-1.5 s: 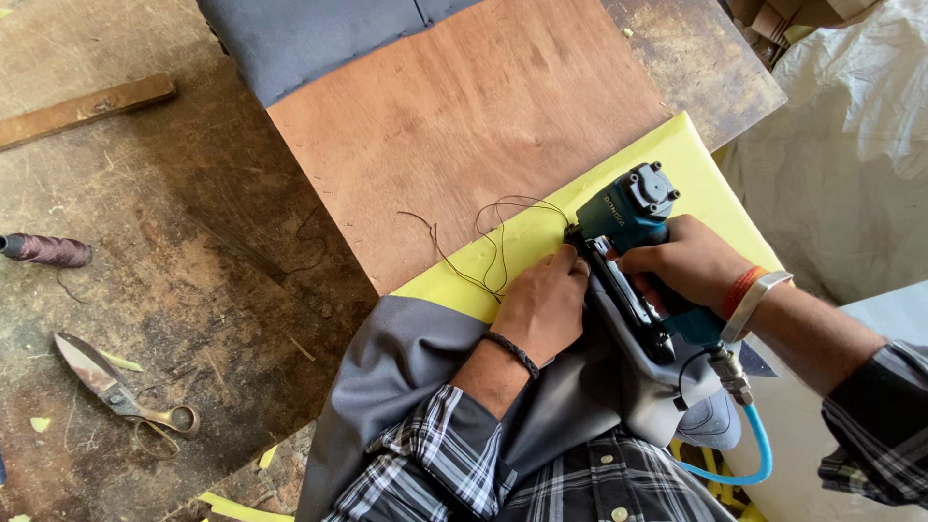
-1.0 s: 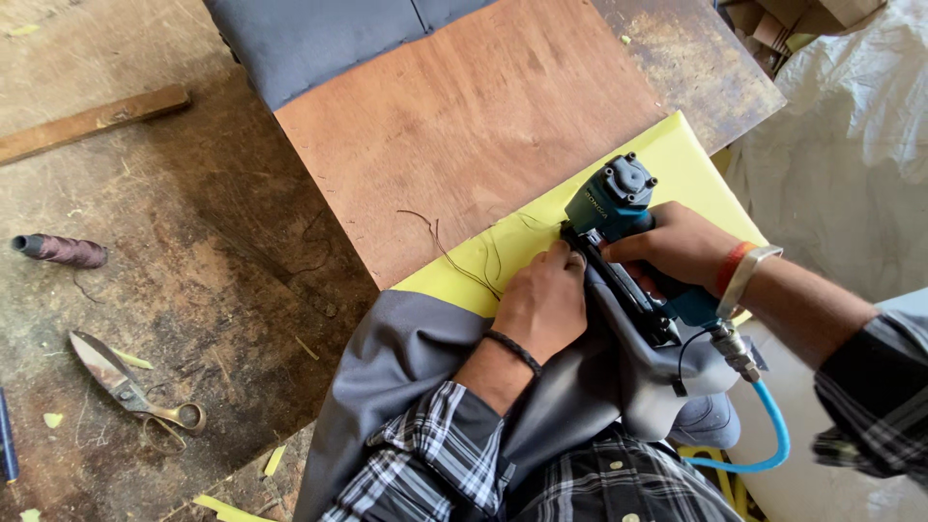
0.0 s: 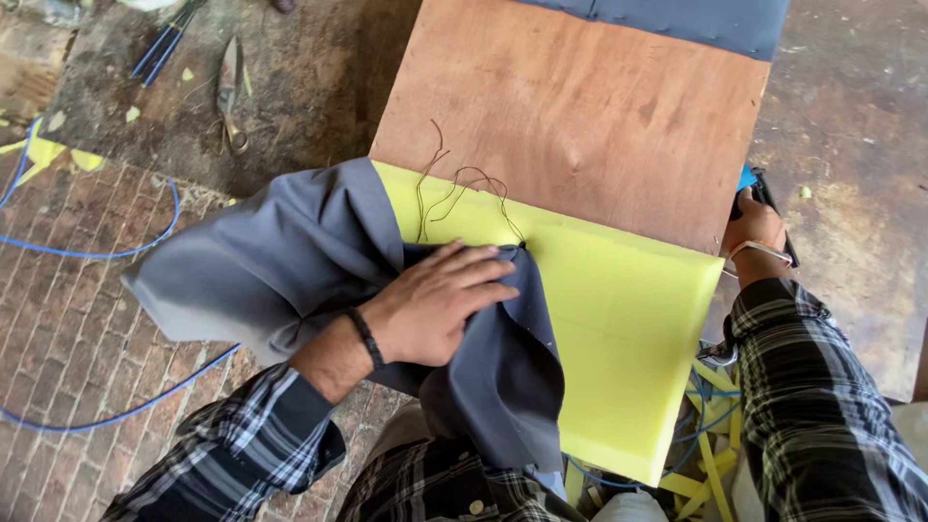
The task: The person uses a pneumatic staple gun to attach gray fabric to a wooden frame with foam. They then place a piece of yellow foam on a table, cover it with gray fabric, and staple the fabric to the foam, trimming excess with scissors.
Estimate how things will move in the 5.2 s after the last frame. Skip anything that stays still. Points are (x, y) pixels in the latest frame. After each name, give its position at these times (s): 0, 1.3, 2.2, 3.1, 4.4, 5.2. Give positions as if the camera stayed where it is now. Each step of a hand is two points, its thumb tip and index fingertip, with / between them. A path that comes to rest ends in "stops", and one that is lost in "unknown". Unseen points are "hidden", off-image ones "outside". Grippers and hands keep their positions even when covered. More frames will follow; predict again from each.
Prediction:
blue pneumatic staple gun: (757, 196) (750, 248) stops
gray tufted fabric: (377, 297) (484, 298) (475, 295) (454, 226) (461, 231) (502, 229)
left hand: (468, 320)/(517, 289) (422, 170)/(408, 161) (418, 368)/(433, 364) (523, 322)/(506, 305) (497, 340)/(506, 333) (515, 325)/(537, 340)
right hand: (714, 199)/(739, 178) (748, 277)/(754, 275) (519, 418)/(510, 375) (514, 291)/(524, 267) (519, 312)/(539, 279) (500, 364)/(538, 353)

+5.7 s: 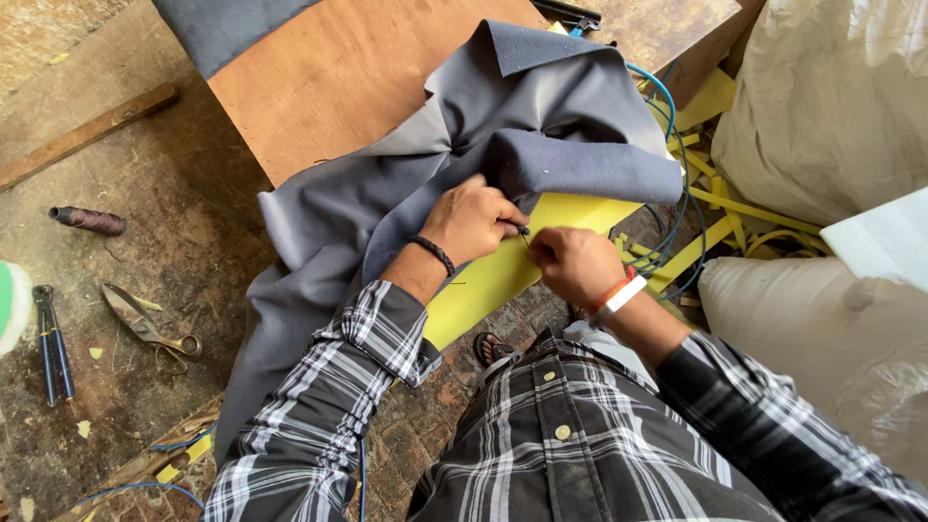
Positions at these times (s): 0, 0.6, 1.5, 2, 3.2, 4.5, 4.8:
blue pneumatic staple gun: (571, 19) (571, 19) (536, 55) (742, 88) (574, 214) (573, 216) (651, 186)
gray tufted fabric: (428, 181) (434, 176) (423, 199) (426, 197) (425, 204) (426, 196) (412, 198)
left hand: (514, 232)/(521, 218) (510, 245)/(516, 230) (489, 271)/(497, 279) (508, 251)/(519, 244) (550, 210)/(553, 195) (552, 200)/(552, 188) (535, 215)/(527, 195)
right hand: (536, 252)/(535, 252) (598, 309)/(604, 309) (530, 97)/(529, 52) (722, 156)/(741, 159) (613, 242)/(641, 253) (613, 240)/(635, 247) (653, 215)/(685, 224)

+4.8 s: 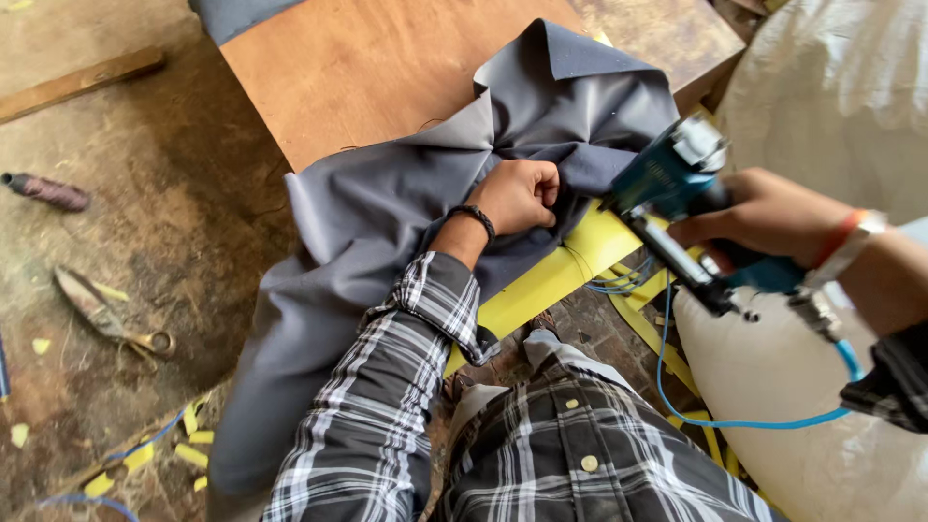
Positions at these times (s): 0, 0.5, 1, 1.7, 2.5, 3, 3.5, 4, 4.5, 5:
blue pneumatic staple gun: (689, 203) (562, 62) (457, 91) (461, 99) stops
gray tufted fabric: (428, 196) (426, 238) (435, 230) (415, 237) (462, 232) (462, 244) (462, 244) (444, 240) stops
large metal scissors: (110, 319) (110, 319) (110, 319) (160, 298) (143, 291) (340, 282) (638, 276) (623, 315) (596, 317) (587, 311)
dark thread: (577, 261) (577, 261) (577, 261) (577, 261) (577, 261) (577, 261) (577, 261) (577, 261) (554, 251) (547, 251)
left hand: (550, 224)/(543, 203) (515, 234)/(487, 188) (416, 298)/(392, 289) (225, 310)/(191, 315) (195, 311)/(174, 331) (382, 352)/(350, 354) (554, 286)/(555, 273) (513, 188)/(481, 182) (505, 246)/(495, 251) (495, 244)/(486, 248)
right hand: (673, 231)/(701, 242) (579, 107)/(528, 58) (475, 124)/(434, 97) (402, 284)/(381, 233) (386, 287)/(369, 245) (416, 382)/(393, 343) (622, 346)/(626, 325) (638, 359)/(635, 373) (615, 345)/(617, 369) (603, 332)/(610, 363)

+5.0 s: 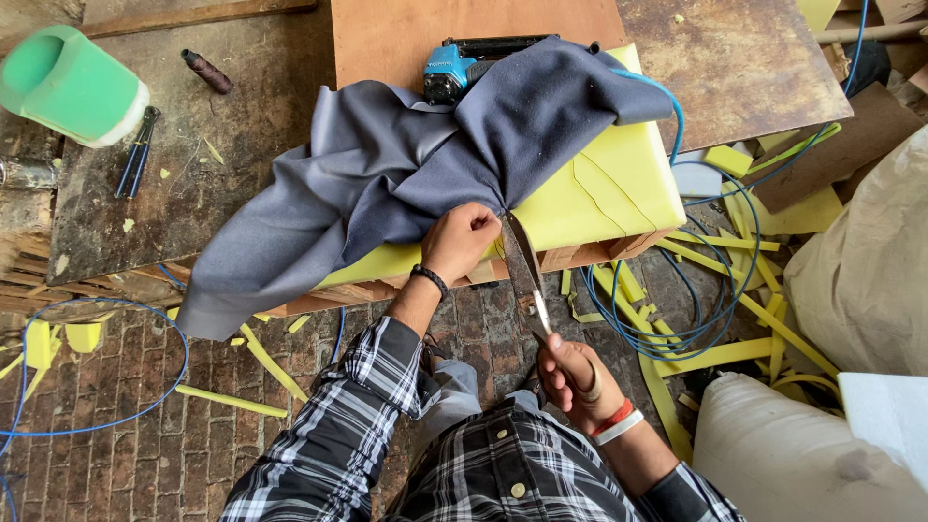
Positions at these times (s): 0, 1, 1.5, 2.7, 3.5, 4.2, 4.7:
gray tufted fabric: (409, 168) (409, 168) (409, 168) (409, 168) (409, 171) (439, 201) (438, 192)
large metal scissors: (535, 302) (532, 301) (341, 222) (265, 183) (233, 174) stops
left hand: (497, 223)/(491, 226) (469, 315)/(465, 317) (375, 256)/(384, 239) (297, 203)/(269, 197) (522, 152)/(493, 123) (588, 175)/(576, 164) (601, 186)/(577, 172)
right hand: (556, 338)/(553, 370) (538, 353)/(551, 374) (388, 283)/(399, 285) (377, 231)/(375, 228) (675, 160)/(651, 163) (627, 163)/(621, 152) (503, 142)/(479, 94)

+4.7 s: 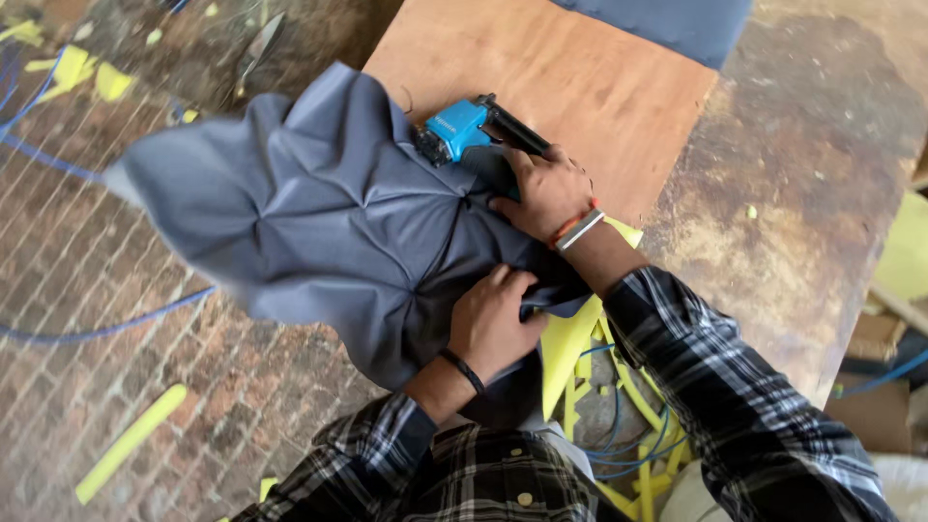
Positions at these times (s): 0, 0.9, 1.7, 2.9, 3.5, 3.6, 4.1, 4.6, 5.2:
blue pneumatic staple gun: (478, 136) (571, 107) stops
gray tufted fabric: (370, 232) (369, 234) (378, 240) (401, 244) (379, 222) (372, 224) (373, 219) (358, 225) (355, 225)
dark thread: hidden hidden hidden hidden hidden hidden hidden (534, 337) (522, 270)
left hand: (542, 313)/(533, 285) (525, 273)/(513, 260) (458, 287)/(454, 282) (455, 161)/(442, 132) (465, 190)/(472, 189) (487, 232)/(501, 220) (520, 296)/(525, 260) (410, 241)/(422, 211) (495, 272)/(505, 256)
right hand: (498, 207)/(509, 148) (504, 256)/(490, 250) (517, 238)/(511, 222) (583, 297)/(581, 290) (573, 299)/(570, 296) (570, 298)/(569, 295) (572, 307)/(572, 297) (543, 283)/(533, 276) (540, 272)/(531, 266)

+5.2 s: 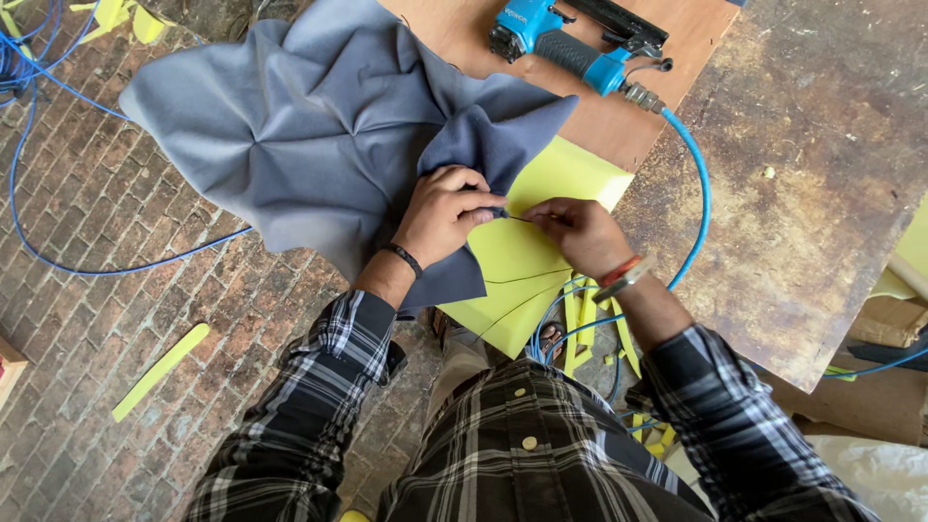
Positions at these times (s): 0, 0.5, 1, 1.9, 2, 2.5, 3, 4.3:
blue pneumatic staple gun: (574, 41) (574, 41) (574, 41) (572, 194) (571, 201) (561, 199) (559, 205) (580, 203)
gray tufted fabric: (348, 152) (350, 150) (361, 164) (353, 143) (356, 143) (370, 144) stops
dark thread: (522, 220) (557, 244) (577, 238) hidden hidden hidden hidden hidden
left hand: (492, 218)/(502, 202) (496, 223)/(499, 213) (508, 229)/(505, 222) (536, 216)/(527, 211) (543, 213)/(535, 211) (554, 215)/(551, 210) (554, 222)/(554, 218) (550, 200)/(554, 203)
right hand: (538, 222)/(531, 217) (603, 268)/(598, 266) (657, 186)/(649, 168) (604, 227)/(628, 231) (607, 240)/(632, 246) (603, 228)/(630, 240) (608, 235)/(632, 247) (616, 235)/(628, 249)

